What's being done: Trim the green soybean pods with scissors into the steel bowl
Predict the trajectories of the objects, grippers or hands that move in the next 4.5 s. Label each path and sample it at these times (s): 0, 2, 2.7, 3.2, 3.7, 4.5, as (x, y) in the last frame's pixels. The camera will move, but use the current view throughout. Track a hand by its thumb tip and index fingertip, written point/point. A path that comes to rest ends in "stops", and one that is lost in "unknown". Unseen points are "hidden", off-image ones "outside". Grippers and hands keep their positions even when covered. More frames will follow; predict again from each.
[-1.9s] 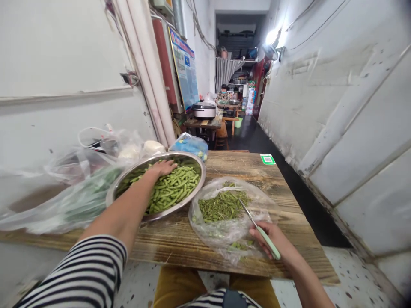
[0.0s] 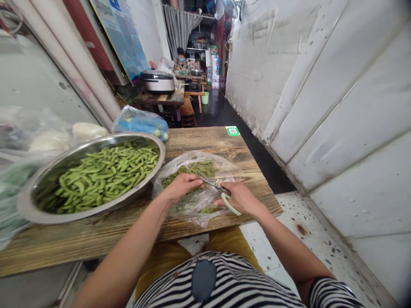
scissors with pale green handles: (222, 192) (234, 193) (223, 196) (224, 194) (224, 192) (223, 189)
left hand: (205, 181)/(204, 188) (206, 165)/(204, 164) (206, 184)/(206, 182) (203, 175)/(198, 178) stops
right hand: (215, 203)/(222, 194) (224, 196)/(228, 200) (214, 202)/(222, 203) (214, 200)/(221, 202) (212, 196)/(222, 203) (212, 193)/(222, 202)

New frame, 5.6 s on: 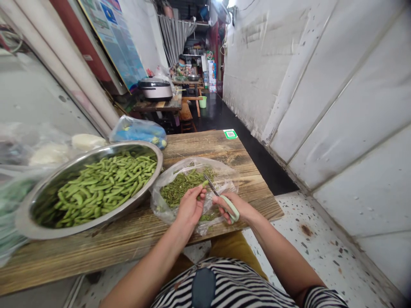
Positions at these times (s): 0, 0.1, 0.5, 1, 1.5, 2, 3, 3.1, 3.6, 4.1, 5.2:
small bunch of green soybean pods: (202, 186) (190, 190) (184, 174) (188, 178) (192, 184) (194, 192) (197, 183) (197, 183) hidden hidden hidden
left hand: (201, 186)/(198, 187) (192, 183)/(189, 183) (190, 169)/(190, 165) (201, 170)/(197, 173) (205, 185)/(202, 184) (203, 185)/(204, 181) (202, 178)/(197, 185) (202, 177)/(197, 185) (130, 170)/(126, 176) (197, 194)/(202, 193) (199, 185)/(199, 185)
right hand: (210, 200)/(219, 208) (212, 198)/(220, 207) (218, 197)/(223, 205) (219, 200)/(224, 203) (211, 208)/(220, 208) (212, 203)/(219, 204) (210, 207)/(216, 207) (209, 208)/(216, 208) (215, 201)/(223, 202) (216, 202)/(223, 204) (208, 206)/(215, 201)

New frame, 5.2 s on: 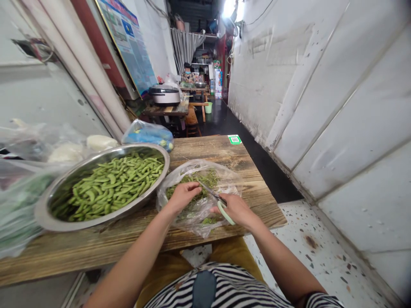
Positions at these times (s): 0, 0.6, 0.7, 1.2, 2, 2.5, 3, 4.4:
scissors with pale green handles: (218, 199) (225, 199) (224, 201) (226, 199) (231, 199) (225, 199) (225, 199) (232, 199)
left hand: (203, 188)/(203, 188) (205, 185)/(202, 184) (205, 184)/(202, 184) (200, 184)/(195, 185) (204, 181)/(204, 181) (208, 189)/(207, 193) (207, 192)/(206, 193) (203, 174)/(201, 177)
right hand: (211, 209)/(218, 205) (215, 206)/(223, 208) (215, 207)/(224, 209) (217, 204)/(226, 209) (223, 203)/(231, 208) (218, 208)/(226, 205) (218, 208)/(227, 206) (223, 203)/(233, 208)

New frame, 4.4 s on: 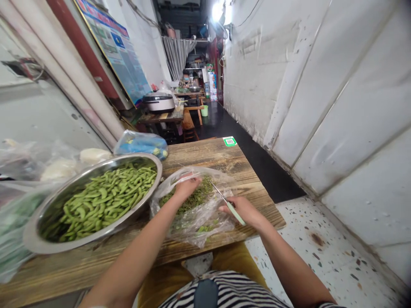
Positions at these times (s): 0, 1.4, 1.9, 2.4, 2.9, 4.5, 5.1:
scissors with pale green handles: (228, 204) (231, 204) (220, 205) (221, 205) (220, 208) (228, 207) (220, 205)
left hand: (199, 180)/(197, 183) (208, 183)/(207, 185) (202, 191)/(199, 195) (203, 193)/(198, 195) (203, 192)/(200, 190) unknown
right hand: (219, 209)/(230, 213) (222, 210)/(230, 213) (211, 213)/(223, 214) (211, 212)/(223, 215) (209, 215)/(221, 218) (221, 212)/(229, 215) (213, 216)/(222, 211)

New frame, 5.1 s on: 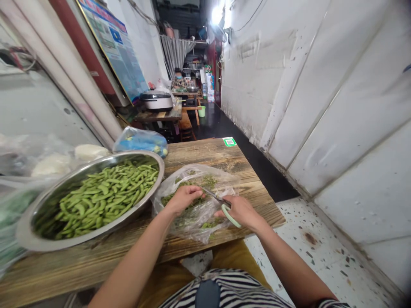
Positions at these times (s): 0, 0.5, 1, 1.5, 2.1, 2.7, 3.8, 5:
scissors with pale green handles: (222, 203) (226, 201) (224, 203) (234, 202) (232, 201) (225, 201) stops
small bunch of green soybean pods: (198, 190) (196, 191) (201, 188) hidden hidden (198, 186) (200, 189) (206, 186)
left hand: (205, 192)/(204, 197) (204, 186)/(201, 186) (206, 183)/(199, 188) (202, 176)/(203, 178) (205, 179)/(205, 178) (204, 188)/(202, 189) (209, 191)/(205, 190) (208, 188)/(203, 190)
right hand: (215, 213)/(224, 208) (218, 206)/(226, 208) (214, 209)/(222, 212) (224, 207)/(233, 211) (224, 205)/(230, 207) (216, 209)/(226, 208) (216, 210)/(226, 211) (214, 205)/(225, 211)

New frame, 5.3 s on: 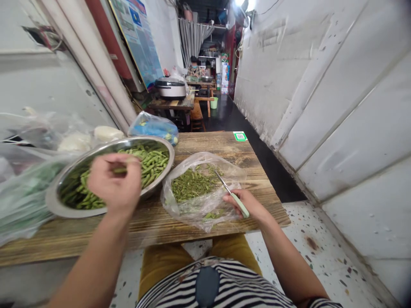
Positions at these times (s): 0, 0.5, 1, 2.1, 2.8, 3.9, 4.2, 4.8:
left hand: (144, 161)/(137, 156) (204, 186)/(207, 188) (204, 182)/(205, 183) (216, 181)/(211, 181) (211, 176)/(207, 177) (212, 176)/(210, 176) (211, 177)/(210, 181) (214, 177)/(210, 176)

